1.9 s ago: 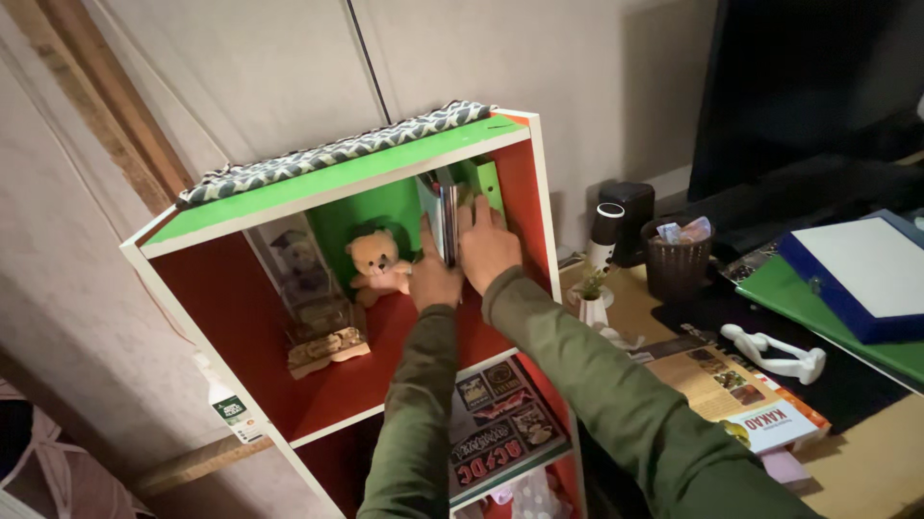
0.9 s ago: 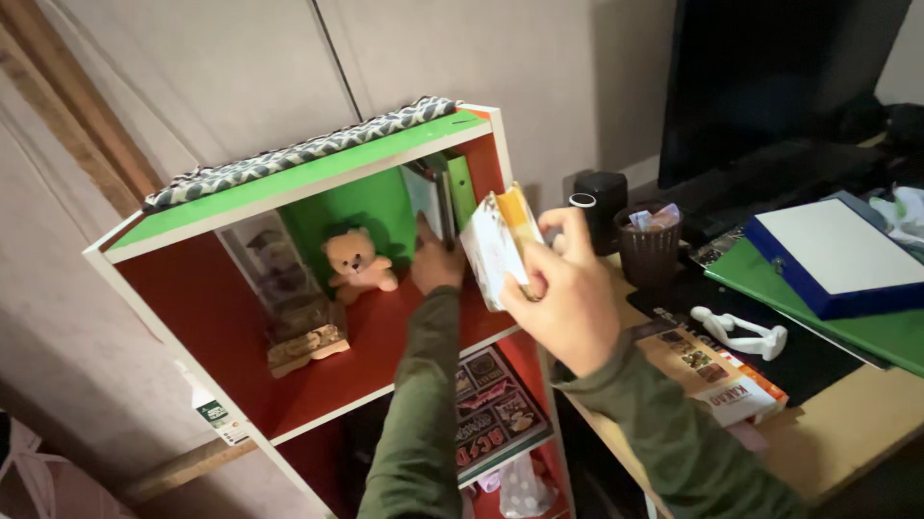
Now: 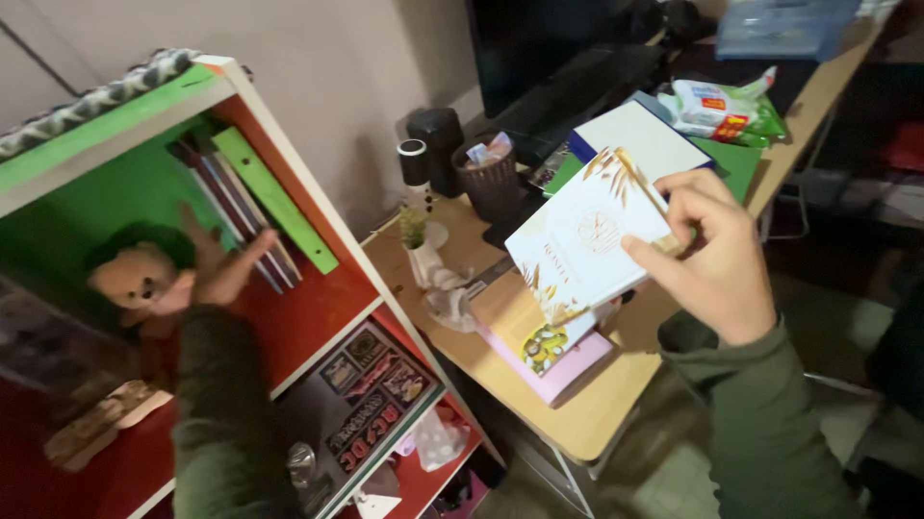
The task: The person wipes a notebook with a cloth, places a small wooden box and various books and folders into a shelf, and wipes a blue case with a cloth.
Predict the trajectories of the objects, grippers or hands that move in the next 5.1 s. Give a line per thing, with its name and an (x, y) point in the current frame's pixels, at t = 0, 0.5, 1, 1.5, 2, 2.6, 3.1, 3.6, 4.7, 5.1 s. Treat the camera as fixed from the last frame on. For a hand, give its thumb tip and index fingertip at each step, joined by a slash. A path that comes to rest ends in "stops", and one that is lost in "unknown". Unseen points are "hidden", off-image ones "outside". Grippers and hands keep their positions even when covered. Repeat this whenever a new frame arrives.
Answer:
white book with gold leaf pattern: (592, 238) (664, 248) (673, 275) (665, 274) (654, 272) stops
KAKAO book: (537, 324) (537, 324) (555, 308) (527, 251) (526, 240) (478, 324) (431, 360) (91, 318) (220, 206) (175, 219)
pink watermelon-print binder: (560, 368) (560, 368) (560, 368) (560, 368) (560, 368) (560, 368) (560, 368) (522, 352) (538, 335) (523, 341)
left hand: (268, 234)/(185, 204) (259, 277)/(242, 265) (578, 391)/(568, 321) (482, 263)/(485, 254) (431, 244)/(456, 247) (381, 290)/(415, 295) (362, 341)/(359, 316) (180, 357)/(112, 373) (263, 231)/(200, 215) (500, 380)/(489, 317)
right hand: (634, 242)/(696, 244) (706, 262)/(738, 254) (691, 289)/(725, 277) (674, 305)/(716, 269) (505, 300)/(491, 260) (517, 287)/(510, 234) (495, 342)/(483, 315) (529, 403)/(522, 341) (553, 398)/(553, 359) (552, 383)/(556, 353)

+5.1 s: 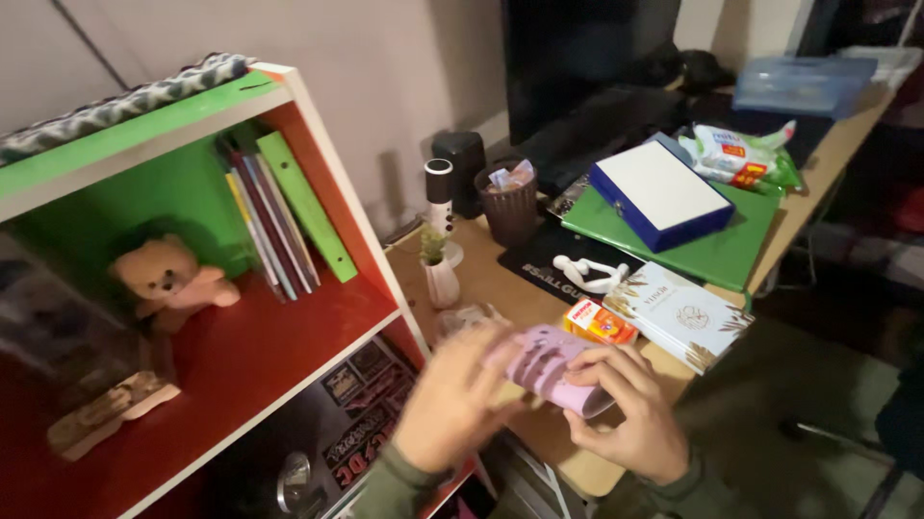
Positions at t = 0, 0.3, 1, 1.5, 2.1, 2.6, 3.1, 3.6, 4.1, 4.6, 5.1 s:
pink watermelon-print binder: (552, 368) (516, 369) (360, 331) (239, 393) (247, 255) (321, 222) (311, 229) (270, 202) (269, 216) (267, 202) (279, 215)
left hand: (519, 404)/(517, 340) (487, 380)/(494, 337) (353, 381)/(348, 338) (218, 411)/(202, 387) (292, 297)/(224, 264) (302, 239)/(210, 199) (292, 240)/(211, 206) (276, 241)/(195, 215) (277, 244)/(192, 217) (250, 242)/(199, 218) (289, 247)/(199, 211)
right hand: (571, 413)/(579, 383) (536, 396)/(537, 345) (343, 429)/(310, 377) (365, 300)/(338, 287) (285, 343)/(283, 248) (325, 283)/(340, 228) (313, 283)/(332, 233) (283, 253)/(299, 211) (308, 274)/(301, 238) (292, 232)/(291, 224) (300, 272)/(297, 251)

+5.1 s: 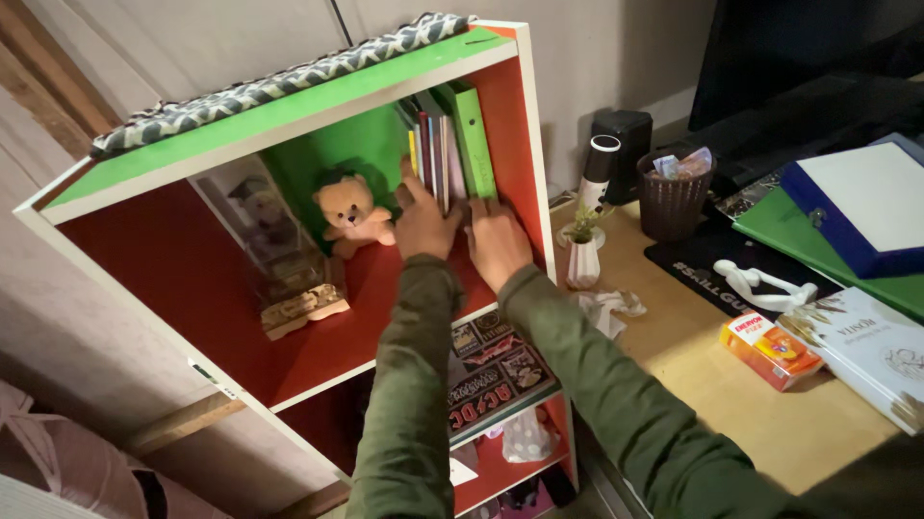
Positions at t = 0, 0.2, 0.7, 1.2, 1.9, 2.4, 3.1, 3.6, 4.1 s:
small teddy bear: (354, 215) (354, 215) (354, 215) (354, 215) (354, 215) (369, 209) (250, 289) (241, 300) (269, 307)
clear plaque with wooden base: (302, 303) (302, 303) (302, 303) (302, 303) (302, 303) (302, 303) (326, 293) (345, 292) (357, 284)
left hand: (463, 205)/(400, 159) (452, 228)/(397, 165) (454, 233)/(388, 176) (457, 240)/(401, 176) (412, 232)/(367, 184) (382, 218)/(332, 179) (280, 294)/(150, 253) (269, 304)/(158, 280) (307, 298)/(221, 280)
right hand: (471, 230)/(472, 210) (473, 239)/(477, 208) (471, 248)/(476, 224) (466, 261)/(473, 239) (485, 259)/(491, 236) (437, 280)/(440, 254) (307, 314)/(302, 227) (361, 269)/(345, 220) (368, 252)/(347, 219)

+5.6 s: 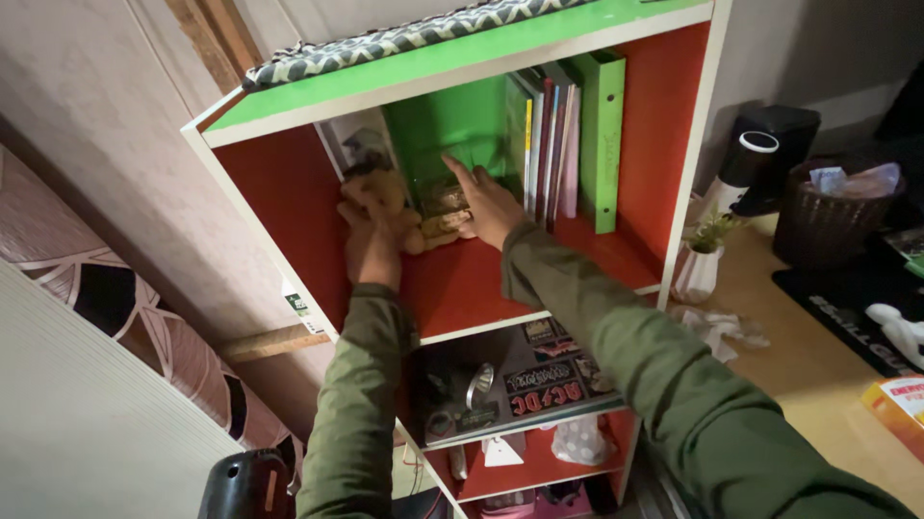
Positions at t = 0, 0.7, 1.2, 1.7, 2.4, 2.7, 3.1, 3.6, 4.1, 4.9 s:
small teddy bear: (384, 205) (450, 239) hidden hidden hidden hidden hidden hidden hidden hidden
clear plaque with wooden base: (448, 216) (518, 228) stops
left hand: (397, 217)/(360, 185) (480, 285)/(450, 271) outside outside outside (895, 341)/(897, 314) (866, 356)/(872, 331) (868, 358)/(881, 349) (894, 385)/(895, 374) (911, 354)/(923, 348)
right hand: (464, 230)/(447, 156) (506, 383)/(524, 309) (900, 435)/outside outside outside outside outside/(909, 415) outside/(885, 481) outside/(923, 464) outside

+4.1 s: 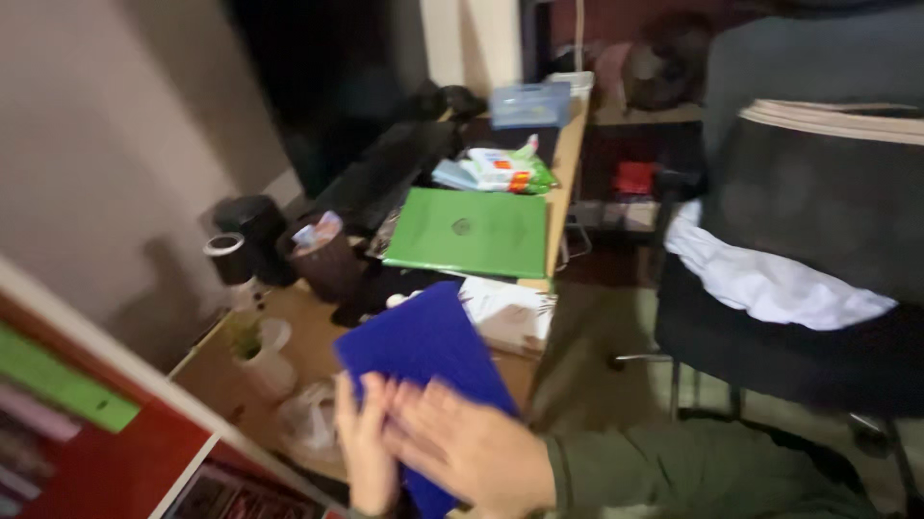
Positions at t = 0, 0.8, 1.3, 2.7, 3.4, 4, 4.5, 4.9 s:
blue velvet case: (426, 375) (414, 380) (437, 408) (425, 375) stops
white wet wipe: hidden hidden hidden hidden hidden (533, 131) (547, 148) (537, 144)
left hand: (370, 381)/(375, 365) (347, 366)/(360, 348) (368, 403)/(378, 392) (406, 431)/(397, 435) (469, 384)/(474, 366) (475, 380)/(481, 364) (480, 387)/(483, 373) (469, 390)/(484, 376)
right hand: (444, 502)/(402, 425) (487, 496)/(462, 497) (483, 517)/(458, 502) (546, 309)/(548, 296) (520, 162)/(528, 151) (523, 145)/(527, 129) (549, 158)/(547, 152) (537, 139)/(541, 138)

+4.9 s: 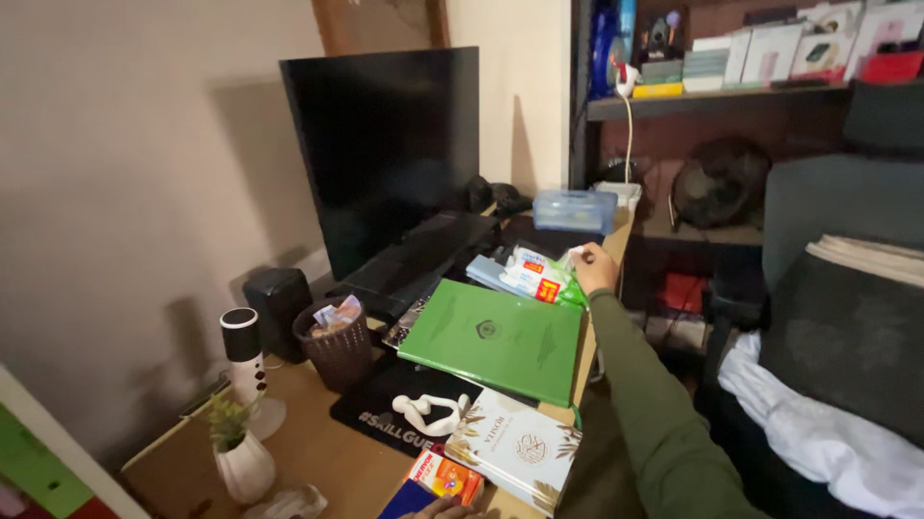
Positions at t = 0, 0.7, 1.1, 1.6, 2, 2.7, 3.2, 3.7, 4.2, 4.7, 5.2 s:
blue velvet case: (411, 505) (411, 505) (411, 505) (411, 505) (411, 505) outside outside outside outside outside outside
white wet wipe: (573, 258) (554, 231) (454, 388) outside outside outside outside outside outside outside outside
left hand: outside/(479, 511) outside/(476, 496) outside/(396, 485) outside outside outside outside outside outside outside outside
right hand: (574, 253)/(578, 253) (548, 199)/(550, 202) (427, 326)/(438, 323) outside outside outside outside outside outside outside outside

